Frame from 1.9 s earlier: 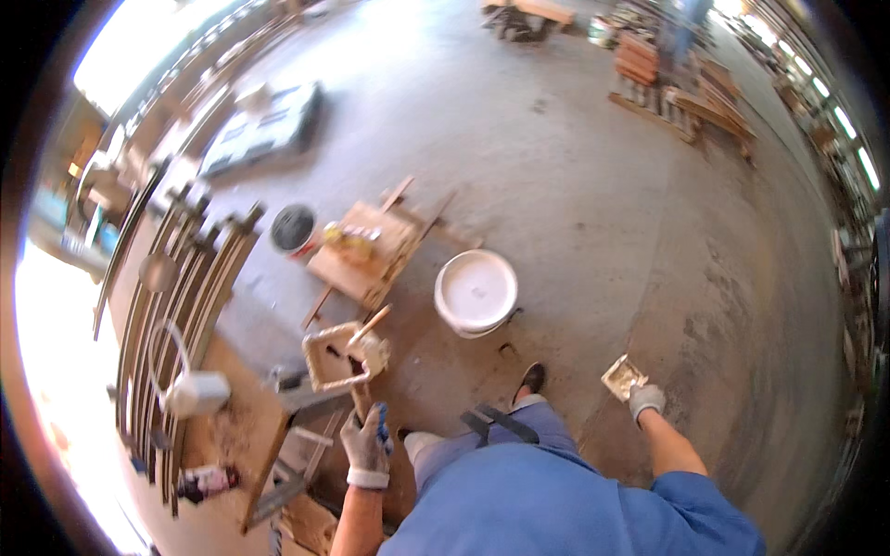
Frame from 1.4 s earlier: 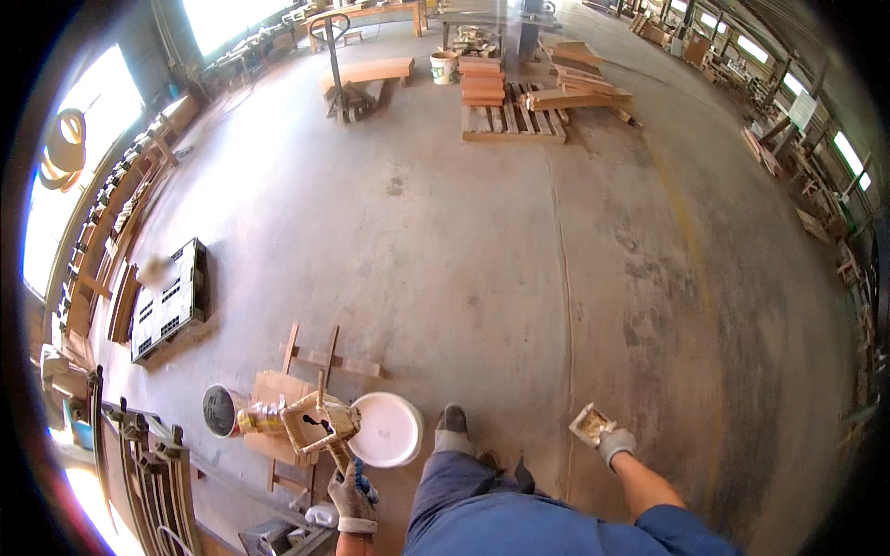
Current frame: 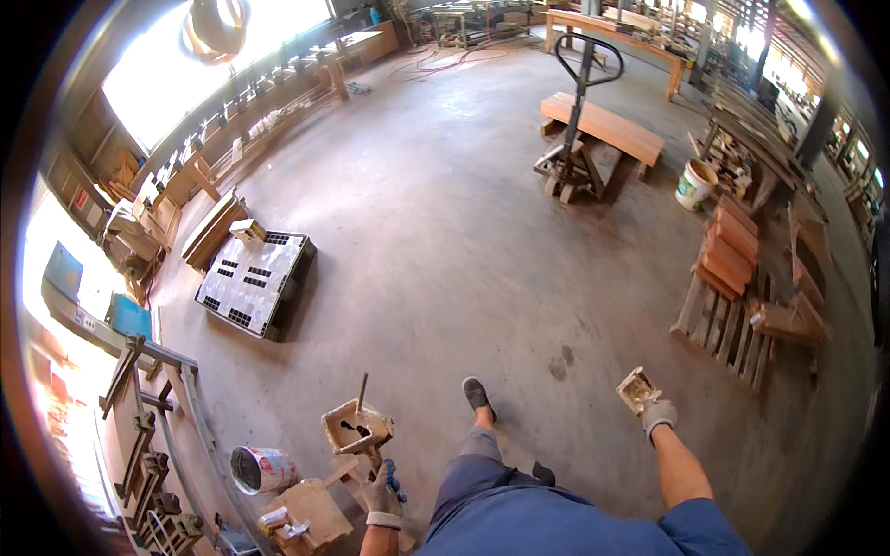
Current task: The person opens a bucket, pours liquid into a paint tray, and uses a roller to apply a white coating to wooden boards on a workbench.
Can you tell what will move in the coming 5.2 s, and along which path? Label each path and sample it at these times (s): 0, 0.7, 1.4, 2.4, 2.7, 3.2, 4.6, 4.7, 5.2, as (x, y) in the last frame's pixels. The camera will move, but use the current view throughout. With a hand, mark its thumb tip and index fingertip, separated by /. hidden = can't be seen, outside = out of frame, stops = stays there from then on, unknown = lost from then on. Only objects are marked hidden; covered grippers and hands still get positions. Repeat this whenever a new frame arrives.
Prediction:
glue spreader with square hopper and handle: (359, 428) (372, 218) (398, 121) (451, 60) (467, 46) (487, 36) (525, 21) (526, 22) (533, 15)
small glue-crusted tray: (638, 391) (586, 282) (541, 161) (543, 86) (540, 94) (560, 74) (578, 39) (574, 34) (567, 24)
wooden stirring stick: (362, 393) (380, 198) (409, 112) (461, 57) (477, 44) (494, 35) (531, 21) (532, 22) (540, 16)
left hand: (384, 462)/(386, 464) (389, 240)/(390, 245) (408, 130)/(407, 135) (455, 65)/(454, 68) (469, 50)/(468, 53) (490, 40)/(488, 42) (529, 24)/(528, 26) (529, 24)/(528, 26) (535, 18)/(534, 19)
right hand: (645, 397)/(652, 408) (600, 296)/(608, 309) (555, 178)/(563, 188) (551, 99)/(556, 105) (548, 104)/(553, 110) (566, 84)/(570, 88) (583, 47)/(585, 51) (580, 42)/(582, 46) (572, 32)/(573, 35)

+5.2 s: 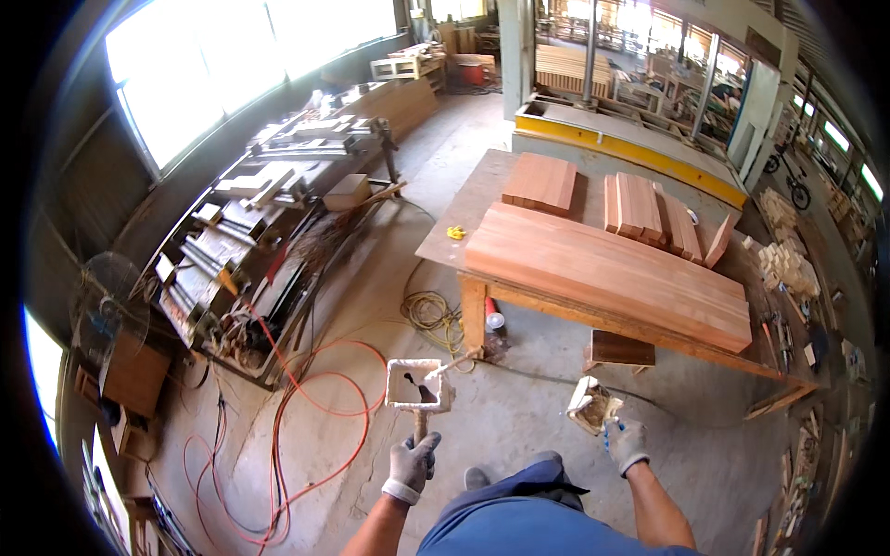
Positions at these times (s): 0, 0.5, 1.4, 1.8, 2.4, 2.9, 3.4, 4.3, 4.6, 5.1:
glue spreader with square hopper and handle: (417, 386) (433, 281) (427, 200) (437, 184) (480, 182) (490, 194) (491, 198) stops
small glue-crusted tray: (592, 406) (568, 281) (502, 183) (480, 197) (480, 206) stops
wooden stirring stick: (452, 364) (463, 261) (463, 185) (471, 169) (512, 172) (524, 190) (523, 191) (499, 168) stops
left hand: (437, 436)/(433, 443) (452, 326)/(448, 337) (434, 228)/(429, 237) (443, 208)/(435, 216) (481, 203)/(473, 211) (485, 213)/(479, 223) (486, 213)/(485, 227) (482, 218)/(481, 234) stops
right hand: (608, 422)/(610, 433) (586, 304)/(593, 318) (525, 204)/(533, 217) (495, 210)/(503, 220) (504, 229)/(508, 232) (508, 231)/(514, 232) (518, 219)/(522, 217) (494, 162)/(500, 172) stops

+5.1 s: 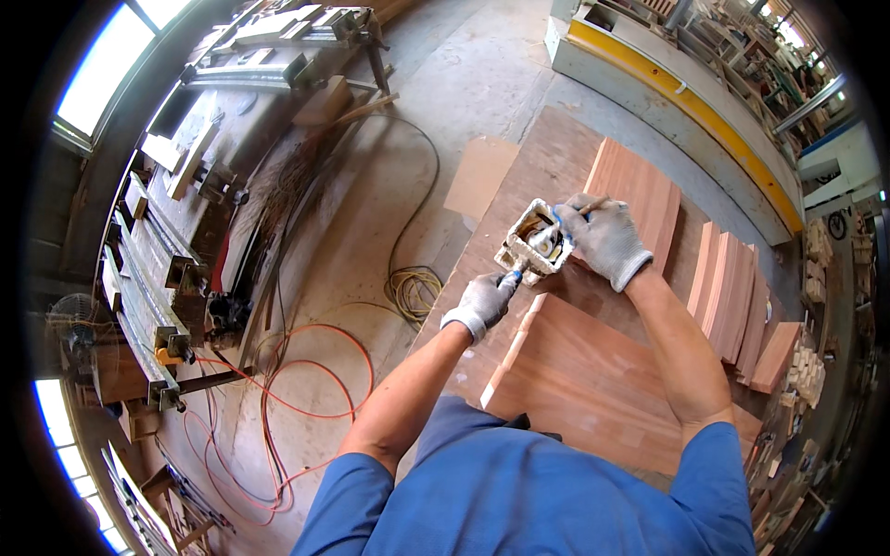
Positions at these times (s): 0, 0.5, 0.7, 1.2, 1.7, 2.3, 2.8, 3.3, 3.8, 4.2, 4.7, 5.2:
wooden stirring stick: (573, 217) (574, 225) (574, 229) (580, 215) (575, 232) (578, 234) (577, 223) (586, 227) (578, 234) (580, 224) (570, 238) (573, 222)
right hand: (563, 210)/(570, 223) (565, 216)/(573, 225) (567, 217)/(578, 223) (569, 207)/(576, 219) (565, 224)/(568, 231) (564, 230)/(565, 234) (568, 225)/(570, 225) (573, 226)/(575, 228) (563, 228)/(567, 235) (565, 227)/(572, 229) (562, 234)/(562, 238) (563, 225)/(567, 229)

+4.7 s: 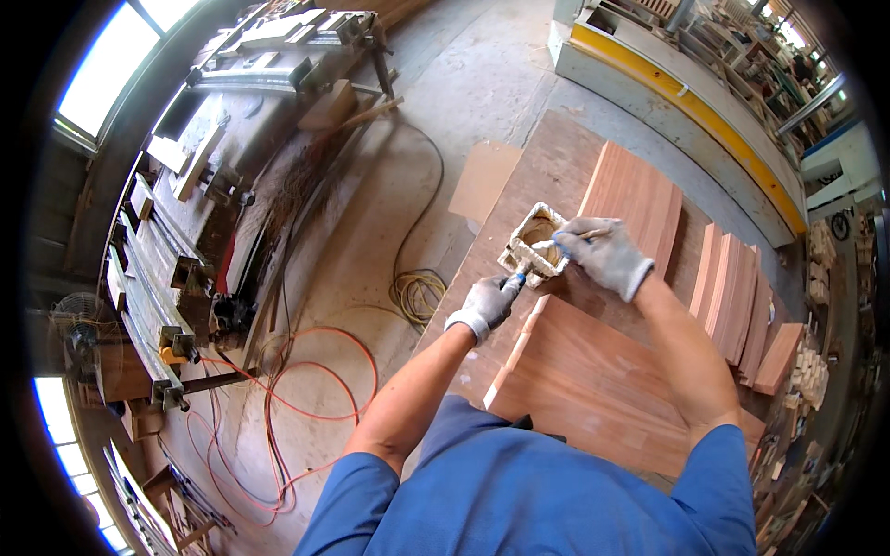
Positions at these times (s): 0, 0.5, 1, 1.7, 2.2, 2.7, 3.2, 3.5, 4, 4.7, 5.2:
wooden stirring stick: (572, 239) (575, 224) (572, 232) (576, 217) (571, 229) (567, 209) (565, 217) (569, 223) (558, 217) (570, 218) (580, 229)
right hand: (564, 235)/(563, 240) (565, 227)/(568, 230) (562, 231)/(565, 233) (568, 218)/(567, 220) (562, 223)/(572, 228) (557, 212)/(566, 218) (551, 215)/(566, 217) (556, 217)/(569, 224) (546, 216)/(552, 219) (561, 215)/(563, 224) (568, 230)/(574, 233)

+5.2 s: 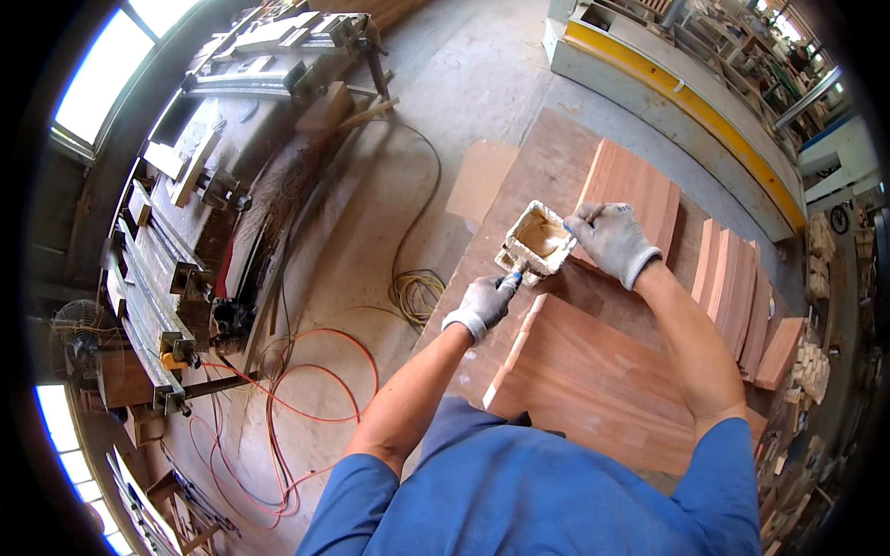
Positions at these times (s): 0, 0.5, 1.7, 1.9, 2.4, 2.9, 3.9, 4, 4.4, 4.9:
wooden stirring stick: (576, 228) (566, 226) (560, 228) (572, 213) (573, 222) (576, 229) (568, 213) (567, 216) (568, 214) (559, 237)
right hand: (563, 230)/(570, 232) (552, 239)/(554, 235) (553, 223)/(564, 227) (556, 215)/(564, 220) (559, 222)/(565, 231) (565, 227)/(569, 231) (558, 217)/(559, 221) (554, 216)/(554, 219) (554, 217)/(555, 214) (535, 243)/(535, 249)

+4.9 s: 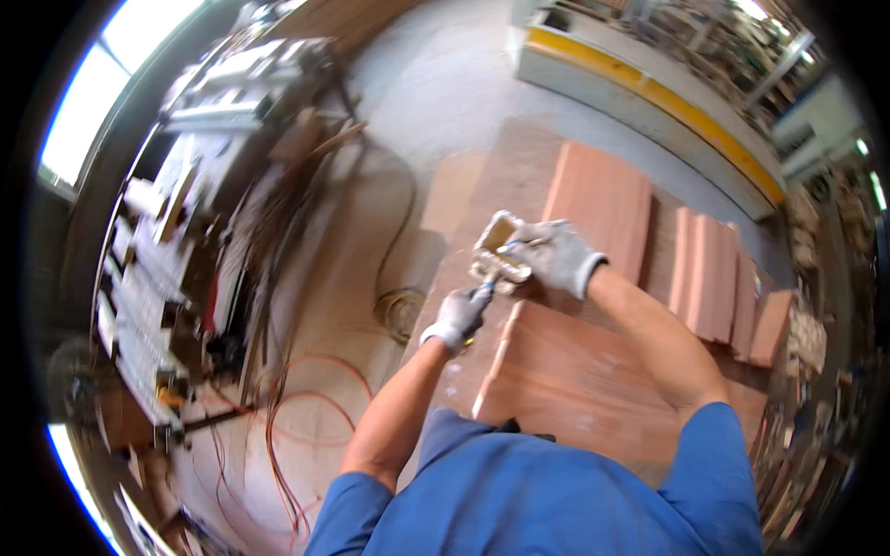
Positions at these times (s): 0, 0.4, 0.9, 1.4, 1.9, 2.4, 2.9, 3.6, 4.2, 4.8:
glue spreader with square hopper and handle: (503, 247) (486, 252) (478, 249) (480, 247) (486, 249) (510, 250) stops
wooden stirring stick: (528, 243) (503, 230) (496, 223) (506, 213) (512, 209) (533, 220) (545, 216) (534, 210) (531, 215) (534, 239)
left hand: (489, 288)/(488, 302) (469, 288)/(476, 300) (460, 280)/(467, 295) (461, 278)/(466, 295) (468, 283)/(475, 297) (495, 286)/(490, 304) stops
right hand: (505, 252)/(507, 258) (495, 249)/(499, 250) (497, 241)/(503, 243) (504, 228)/(509, 232) (514, 228)/(515, 229) (519, 223)/(532, 224) (534, 215)/(548, 218) (525, 203)/(530, 217) (521, 215)/(530, 223) (521, 235)/(523, 249)

